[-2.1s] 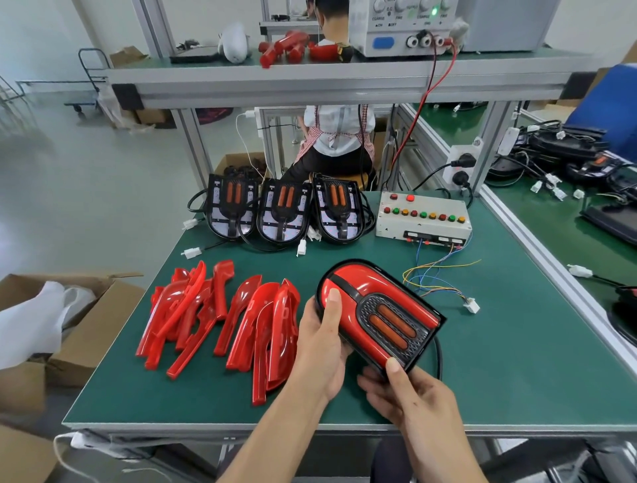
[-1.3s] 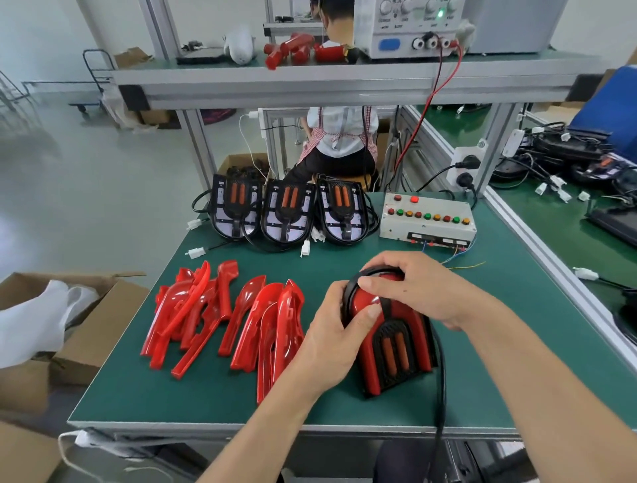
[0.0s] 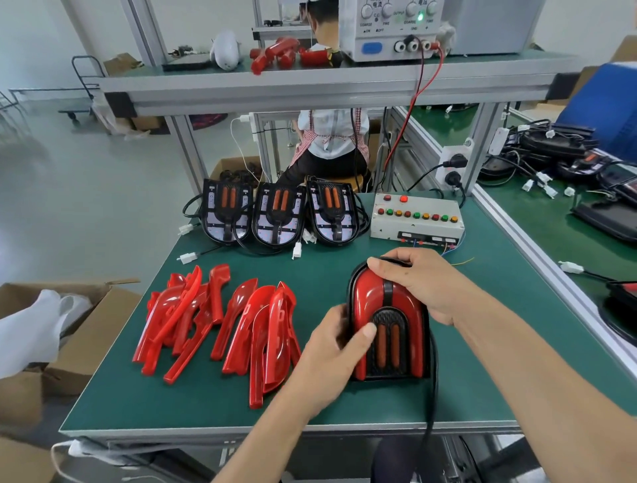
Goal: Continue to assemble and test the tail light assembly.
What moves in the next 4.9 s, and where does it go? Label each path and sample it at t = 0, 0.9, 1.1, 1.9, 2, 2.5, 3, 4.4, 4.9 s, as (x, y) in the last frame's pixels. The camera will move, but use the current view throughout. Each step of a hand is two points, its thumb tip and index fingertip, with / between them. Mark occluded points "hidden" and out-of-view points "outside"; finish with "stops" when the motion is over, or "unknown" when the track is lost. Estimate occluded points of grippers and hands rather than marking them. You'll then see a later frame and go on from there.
tail light with red lenses and cable: (389, 324) (386, 326) (388, 322) (358, 325) (358, 326) (366, 339) (371, 361) stops
white test connector with colored wires: (467, 304) (467, 304) (467, 304) (467, 304) (467, 304) (467, 304) (467, 304) (471, 283) (467, 282)
left hand: (374, 321)/(366, 305) (355, 327)/(370, 334) (357, 321)/(375, 334) (334, 327)/(354, 343) (335, 330)/(353, 344) (345, 331)/(343, 347) (354, 340)/(334, 334) (461, 287)/(469, 282) (454, 287)/(467, 284)
right hand: (365, 262)/(368, 266) (373, 279)/(378, 273) (384, 267)/(385, 273) (456, 468)/(426, 455) (433, 474)/(445, 467) (611, 266)/(544, 280) (527, 284)/(504, 289) (479, 296)/(482, 319) (475, 293)/(469, 307)

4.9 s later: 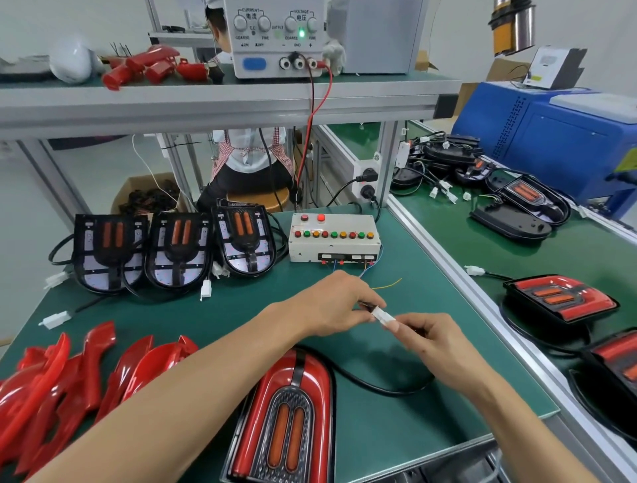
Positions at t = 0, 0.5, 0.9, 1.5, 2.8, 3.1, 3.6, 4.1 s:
tail light with red lenses and cable: (289, 420) (289, 420) (289, 420) (289, 420) (280, 422) (275, 418) (305, 383) (316, 375)
white test connector with colored wires: (379, 314) (383, 314) (381, 322) (380, 322) (431, 323) stops
left hand: (372, 314)/(383, 308) (377, 318)/(382, 309) (377, 325)/(371, 319) (375, 323)/(366, 318) (305, 278)/(298, 291) (290, 311)/(260, 341) (277, 288)/(272, 311) (291, 255)/(303, 231)
right hand: (390, 320)/(388, 333) (391, 320)/(397, 339) (386, 325)/(404, 348) (386, 323)/(398, 349) (316, 451)/(321, 456) (308, 446)/(307, 447) (345, 404)/(332, 397) (347, 399)/(341, 392)

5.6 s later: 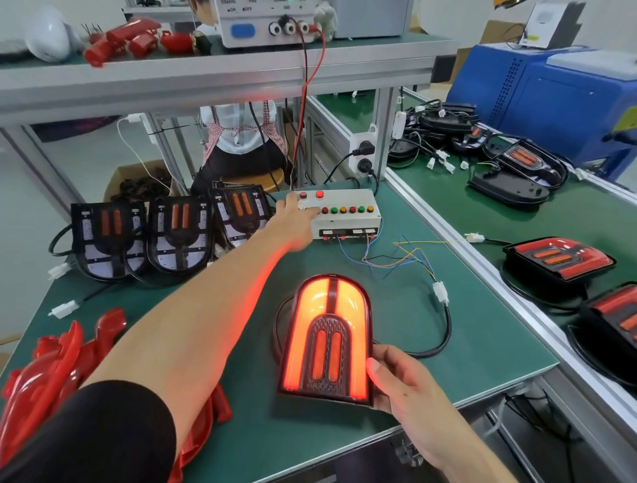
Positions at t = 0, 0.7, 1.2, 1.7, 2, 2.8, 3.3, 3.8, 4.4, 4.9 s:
tail light with red lenses and cable: (327, 341) (327, 341) (328, 341) (329, 340) (329, 340) (318, 356) (326, 362) stops
white test connector with colored wires: (439, 289) (439, 289) (439, 289) (439, 289) (439, 289) (439, 289) (449, 295) (444, 297) (436, 297) (432, 302)
left hand: (298, 230)/(317, 207) (305, 228)/(320, 208) (330, 226)/(353, 204) (340, 226)/(360, 207) (336, 228)/(360, 205) (397, 224)/(400, 212) (423, 285)/(432, 292) (440, 297)/(431, 298) (432, 302)/(434, 292) (430, 301)/(426, 298)
right hand: (368, 363)/(352, 358) (367, 363)/(352, 360) (365, 360)/(351, 358) (367, 364)/(353, 358) (368, 363)/(355, 359) (359, 363)/(350, 370) (448, 328)/(448, 322) (438, 300)/(452, 324) (430, 307)/(449, 326) (429, 314)/(437, 325)

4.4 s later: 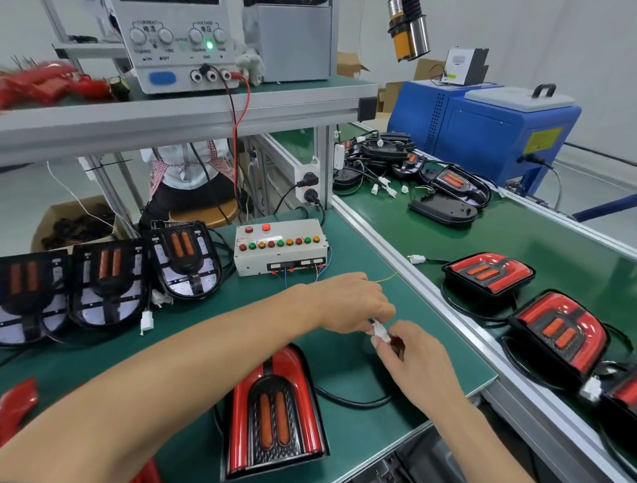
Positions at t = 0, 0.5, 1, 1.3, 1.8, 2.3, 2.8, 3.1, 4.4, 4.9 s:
tail light with red lenses and cable: (274, 410) (274, 410) (274, 410) (274, 410) (274, 405) (270, 402) (259, 405) (261, 394) hidden hidden
white test connector with colored wires: (377, 327) (376, 332) (382, 320) (361, 322) stops
left hand: (378, 331)/(379, 320) (375, 329)/(372, 326) (377, 312)/(370, 311) (362, 317)/(373, 291) (258, 366)/(209, 396) (245, 386)/(216, 417) (142, 436)/(191, 427) (223, 460)/(227, 457) unknown
right hand: (376, 335)/(394, 354) (375, 344)/(383, 354) (371, 344)/(384, 358) (376, 338)/(397, 359) (378, 397)/(379, 412) outside/(292, 458) outside (213, 472)/(236, 446) unknown

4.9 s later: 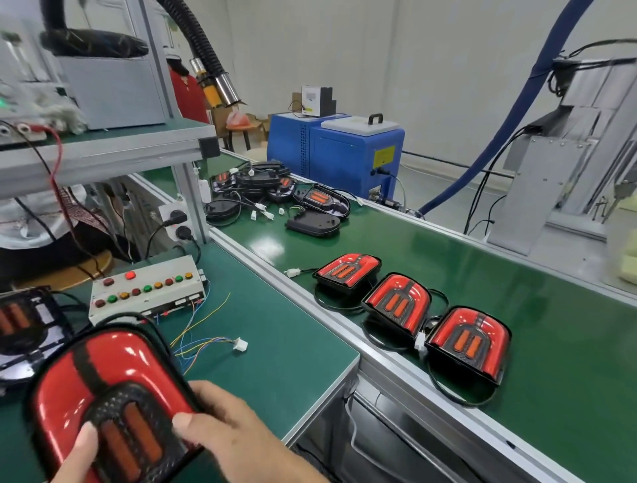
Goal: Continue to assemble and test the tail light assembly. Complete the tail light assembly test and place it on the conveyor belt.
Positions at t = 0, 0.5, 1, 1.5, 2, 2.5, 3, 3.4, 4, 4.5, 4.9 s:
tail light with red lenses and cable: hidden hidden (361, 248) (352, 254) (345, 256) (340, 255) (335, 256) (213, 295) stops
black tail light housing without lenses: (25, 334) (25, 334) (25, 334) (25, 334) (25, 334) (25, 334) (25, 334) (25, 334) (25, 334) (24, 332) (10, 339)

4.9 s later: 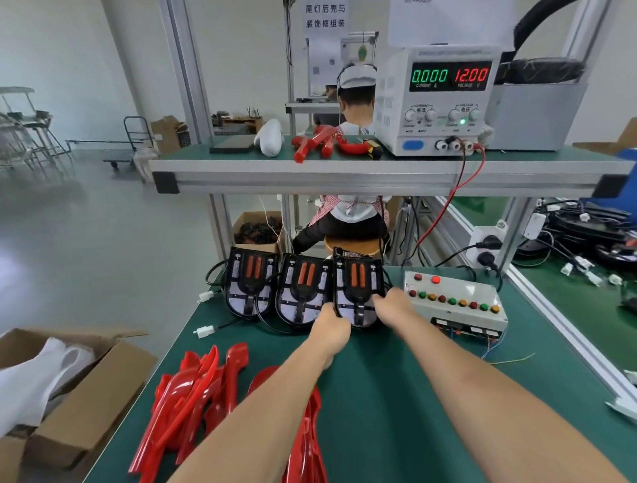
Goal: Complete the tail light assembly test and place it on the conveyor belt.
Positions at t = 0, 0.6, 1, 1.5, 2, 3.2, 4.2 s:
black tail light housing without lenses: (358, 289) (379, 302) (423, 370) outside outside (525, 402) (435, 473)
left hand: (345, 320)/(347, 314) (357, 310)/(361, 314) (372, 365)/(380, 353) (371, 397)/(379, 391) (346, 337)/(346, 319) (498, 468)/(514, 415) (361, 424)/(382, 448)
right hand: (377, 297)/(383, 300) (399, 313)/(392, 300) (443, 347)/(439, 305) outside/(491, 444) (502, 434)/(461, 400) (586, 394)/(510, 373) (491, 447)/(463, 470)

